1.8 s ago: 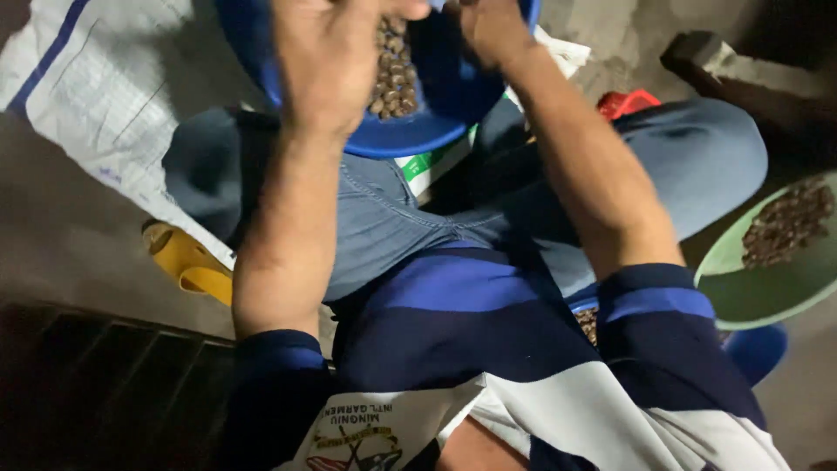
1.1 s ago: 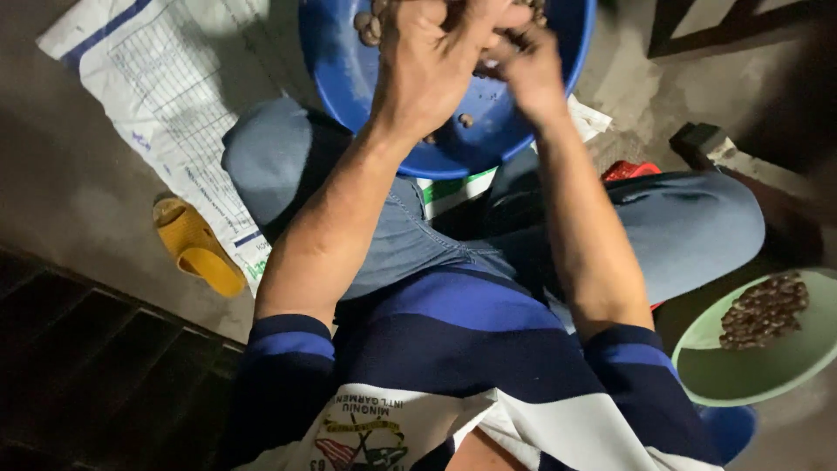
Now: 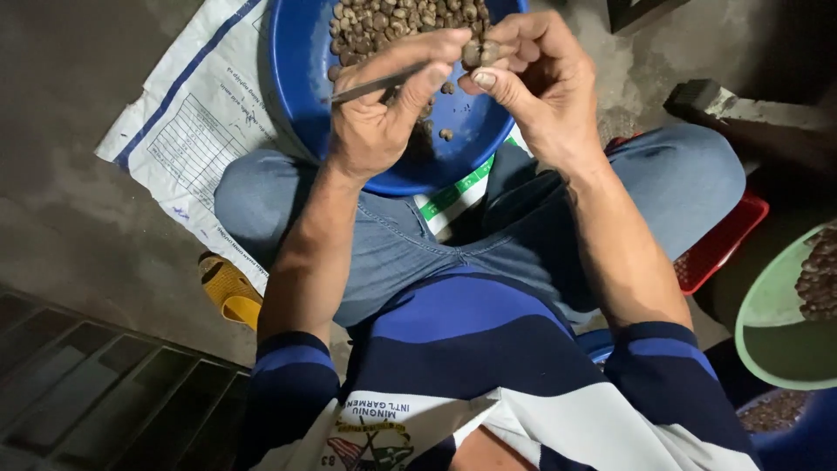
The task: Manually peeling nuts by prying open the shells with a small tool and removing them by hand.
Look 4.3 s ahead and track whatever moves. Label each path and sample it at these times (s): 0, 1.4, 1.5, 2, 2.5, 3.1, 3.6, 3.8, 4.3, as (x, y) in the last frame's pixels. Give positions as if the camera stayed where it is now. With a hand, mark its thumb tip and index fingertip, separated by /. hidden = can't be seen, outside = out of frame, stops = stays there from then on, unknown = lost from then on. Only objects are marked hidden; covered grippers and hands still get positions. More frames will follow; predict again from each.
small flat metal knife: (390, 81) (393, 85) (392, 91) (407, 93) (410, 96) (409, 83) (411, 87) (416, 93) (408, 83)
brown cashew nut: (473, 54) (492, 54) (495, 54) (490, 59) (484, 58) (479, 49) (478, 49) (480, 50) (484, 54)
left hand: (445, 75)/(453, 51) (449, 82)/(460, 58) (454, 91)/(468, 68) (464, 95)/(475, 73) (466, 90)/(477, 68) (457, 79)/(463, 54) (463, 86)/(471, 62) (469, 89)/(478, 62) (458, 78)/(464, 54)
right hand: (478, 82)/(494, 40) (486, 80)/(510, 48) (488, 77)/(510, 45) (479, 82)/(491, 50) (476, 77)/(486, 47) (478, 68)/(484, 37) (470, 72)/(482, 33) (468, 72)/(483, 34) (471, 74)/(486, 39)

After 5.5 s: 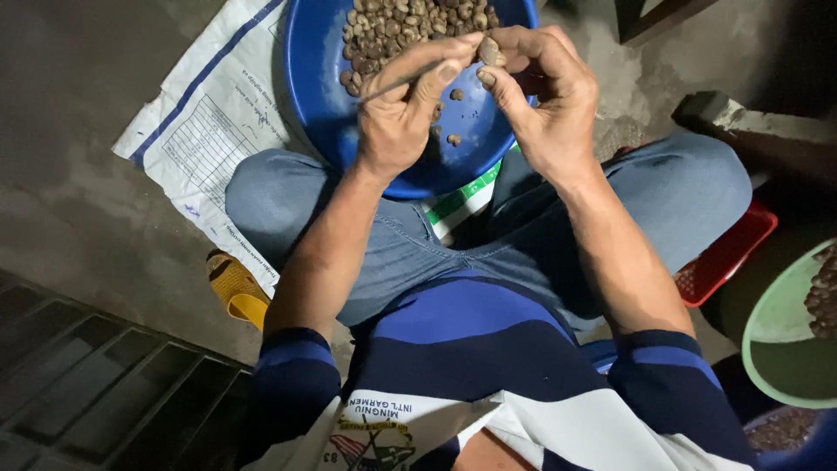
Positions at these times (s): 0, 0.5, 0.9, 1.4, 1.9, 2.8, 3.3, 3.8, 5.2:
small flat metal knife: (411, 77) (412, 84) (411, 82) (407, 83) (419, 88) (424, 63) (410, 49) hidden (416, 94)
left hand: (459, 71)/(467, 52) (464, 79)/(472, 54) (463, 79)/(469, 49) (461, 81)/(470, 58) (471, 86)/(480, 65) (473, 62)/(480, 39) (456, 48)/(461, 26) (405, 49)/(428, 47) (470, 89)/(482, 63)
right hand: (478, 74)/(489, 41) (482, 74)/(499, 31) (478, 79)/(500, 45) (483, 71)/(499, 35) (485, 69)/(496, 37) (785, 204)/(800, 197) outside/(826, 200) unknown

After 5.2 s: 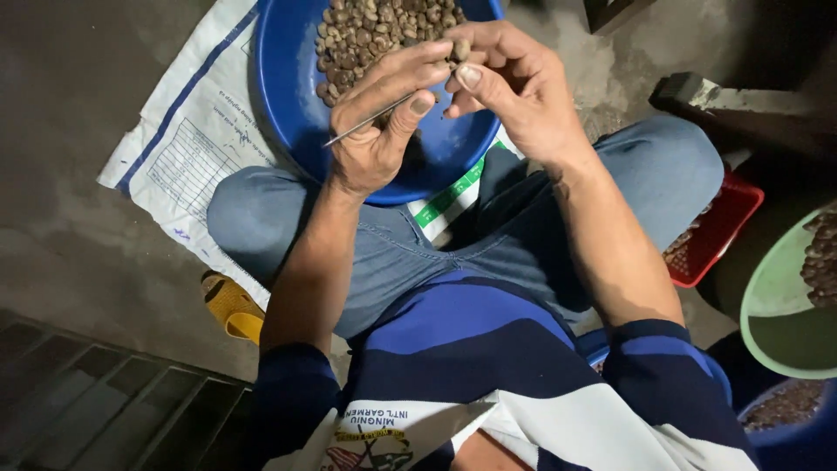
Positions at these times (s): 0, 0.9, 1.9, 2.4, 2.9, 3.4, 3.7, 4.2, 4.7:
brown cashew nut: (460, 51) (449, 58) (448, 57) (446, 61) (446, 59) (447, 61) (449, 62) stops
right hand: (463, 77)/(452, 38) (442, 91)/(440, 38) (442, 82)/(437, 34) (444, 87)/(437, 41) (444, 83)/(441, 42) (443, 81)/(442, 44) (441, 80)/(443, 48) (437, 84)/(457, 59) (436, 80)/(464, 59)

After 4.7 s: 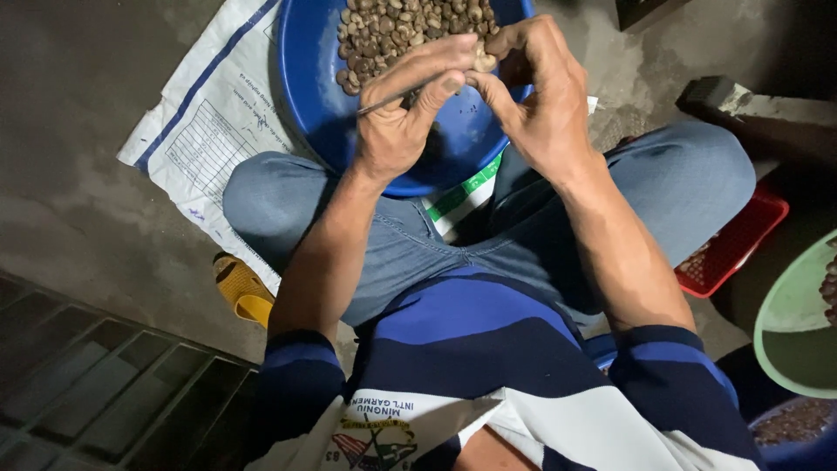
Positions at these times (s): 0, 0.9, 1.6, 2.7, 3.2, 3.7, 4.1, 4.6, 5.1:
small flat metal knife: (412, 89) (403, 84) (410, 85) (404, 80) (411, 91) (390, 90) (387, 73) (396, 56) (361, 65)
left hand: (463, 87)/(470, 63) (454, 86)/(463, 63) (454, 89)/(465, 66) (454, 85)/(464, 63) (463, 92)/(472, 66) (445, 90)/(461, 64) (431, 59)/(442, 34) (443, 53)/(457, 36) (402, 66)/(421, 67)
right hand: (466, 75)/(496, 55) (467, 78)/(491, 55) (472, 74)/(490, 51) (486, 81)/outside (478, 81)/outside (490, 81)/(494, 11) unknown

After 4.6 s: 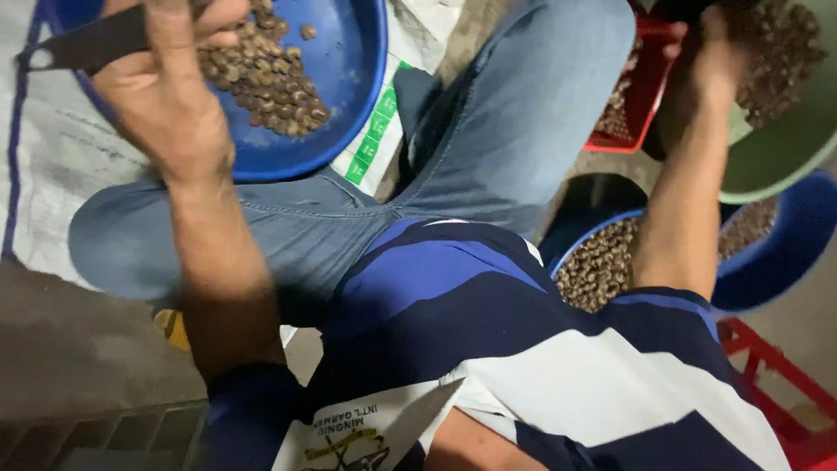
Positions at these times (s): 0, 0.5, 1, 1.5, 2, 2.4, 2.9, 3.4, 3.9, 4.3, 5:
small flat metal knife: (111, 37) (79, 65) (49, 92) (29, 76) (136, 87) (131, 77) (133, 84) (136, 86) (173, 84) (171, 83) (167, 79)
left hand: (174, 7)/outside (141, 43)/(179, 33) (82, 69)/(99, 34) (70, 50)/(64, 16) (201, 61)/(187, 30) (192, 51)/(178, 18) (193, 54)/(181, 22) (194, 52)/(179, 22) (226, 54)/(210, 24) stops

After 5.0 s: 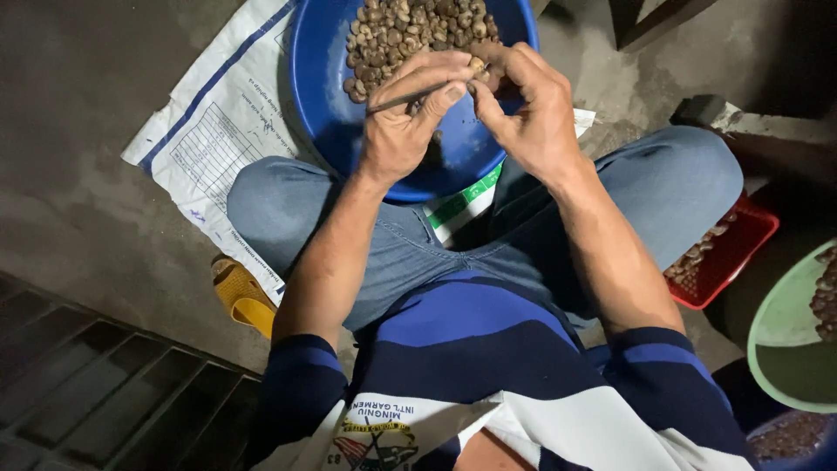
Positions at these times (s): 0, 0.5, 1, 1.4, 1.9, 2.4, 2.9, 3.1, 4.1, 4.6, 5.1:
small flat metal knife: (417, 94) (417, 101) (407, 88) (418, 103) (412, 98) (411, 99) (411, 94) (414, 98) (391, 79) (376, 69) (355, 77)
left hand: (464, 93)/(470, 74) (462, 91)/(467, 69) (446, 85)/(455, 63) (463, 96)/(467, 76) (456, 90)/(459, 67) (456, 94)/(461, 73) (455, 92)/(460, 68) (460, 97)/(467, 72) (439, 68)/(446, 46) (417, 59)/(424, 31) (385, 62)/(407, 68)
right hand: (477, 87)/(474, 52) (476, 83)/(472, 44) (460, 88)/(488, 69) (464, 86)/(494, 81) (468, 88)/(478, 69) (477, 87)/(480, 62) (493, 68)/(477, 58) (500, 62)/(478, 60) (737, 134)/(728, 132) (782, 178)/(778, 179) (453, 106)/(458, 99)

